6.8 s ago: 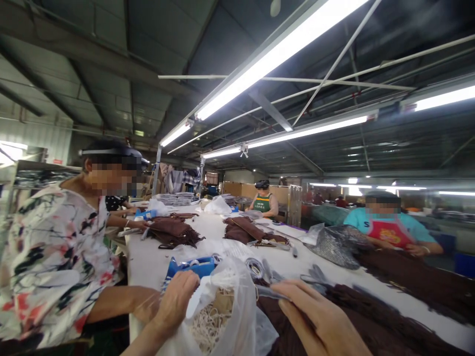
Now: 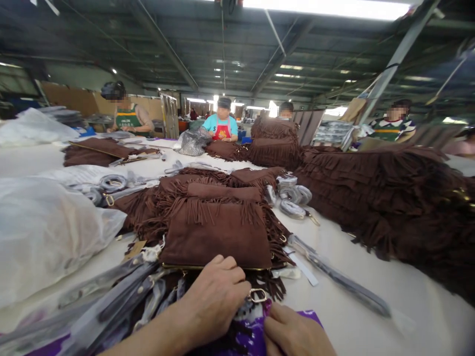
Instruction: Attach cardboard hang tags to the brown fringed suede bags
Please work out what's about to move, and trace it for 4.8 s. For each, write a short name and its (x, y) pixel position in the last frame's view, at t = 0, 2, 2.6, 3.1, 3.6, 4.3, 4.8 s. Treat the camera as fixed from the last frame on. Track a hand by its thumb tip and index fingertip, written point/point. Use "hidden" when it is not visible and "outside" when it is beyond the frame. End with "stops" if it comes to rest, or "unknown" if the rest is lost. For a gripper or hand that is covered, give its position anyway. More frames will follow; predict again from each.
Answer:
brown fringed suede bag: (217, 235) (220, 238) (225, 235) (224, 227) (220, 226) (223, 226) (224, 223)
coiled plastic-wrapped shoulder strap: (246, 311) (206, 296) (196, 280) stops
left hand: (243, 298)/(243, 304) (192, 247)/(192, 252) (193, 225)/(184, 236) (186, 215)/(181, 225) (185, 215)/(180, 225) (185, 214)/(180, 225) (183, 223)/(190, 223)

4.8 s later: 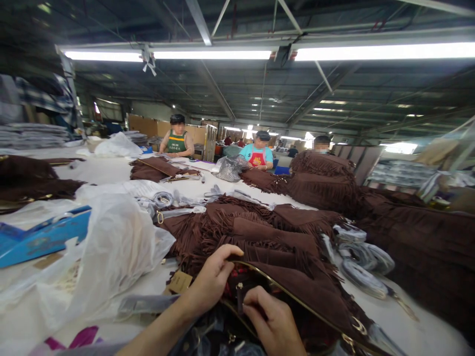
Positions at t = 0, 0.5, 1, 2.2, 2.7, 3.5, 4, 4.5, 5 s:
coiled plastic-wrapped shoulder strap: (249, 350) (249, 350) (249, 350) outside outside outside outside outside outside
left hand: (236, 266)/(243, 268) (237, 291)/(245, 300) (241, 304)/(242, 306) (278, 339)/(269, 352) (287, 346)/outside (273, 337)/(267, 348) (261, 336)/(266, 351) (260, 339)/(262, 349) (260, 325)/(263, 341)
right hand: (246, 305)/(246, 315) (247, 308)/(247, 318) (248, 306)/(249, 315) (312, 307)/(286, 289) (296, 325)/(282, 331) (280, 330)/(282, 345) (280, 332)/(281, 352) (283, 334)/outside (276, 320)/(276, 343)

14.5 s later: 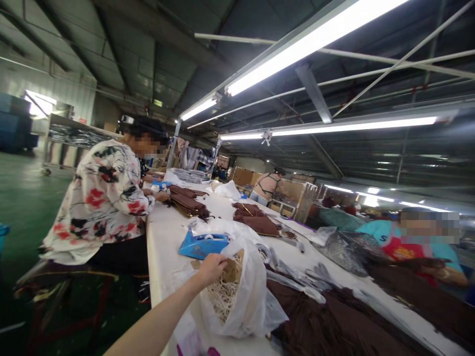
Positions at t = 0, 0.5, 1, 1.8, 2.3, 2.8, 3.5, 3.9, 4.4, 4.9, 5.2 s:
cardboard hang tag with white string: (229, 265) (218, 235) outside hidden hidden hidden hidden hidden hidden hidden hidden
left hand: (231, 263)/(228, 261) (223, 228)/(224, 233) outside unknown

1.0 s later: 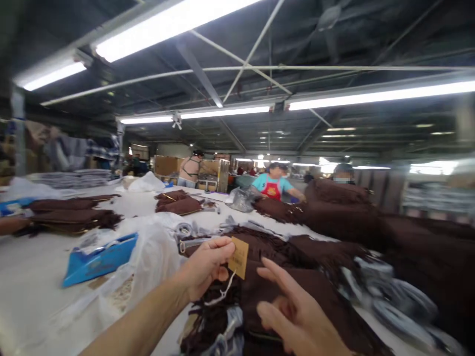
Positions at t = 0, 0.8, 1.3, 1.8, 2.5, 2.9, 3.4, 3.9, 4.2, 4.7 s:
plastic-wrapped wrist strap: (230, 326) outside outside (225, 349) (232, 337) (235, 331) (231, 335) (227, 346) (229, 348) outside
cardboard hang tag with white string: (238, 257) (330, 284) outside outside hidden hidden hidden hidden hidden hidden
left hand: (240, 246)/(241, 251) (288, 340)/(283, 348) (277, 326)/(276, 342) (246, 308)/(241, 323) (226, 326)/(231, 331) (229, 327)/(232, 340) (227, 319)/(232, 328) (220, 336)/(227, 346) (235, 329)/(232, 337) (218, 337)/(229, 329)

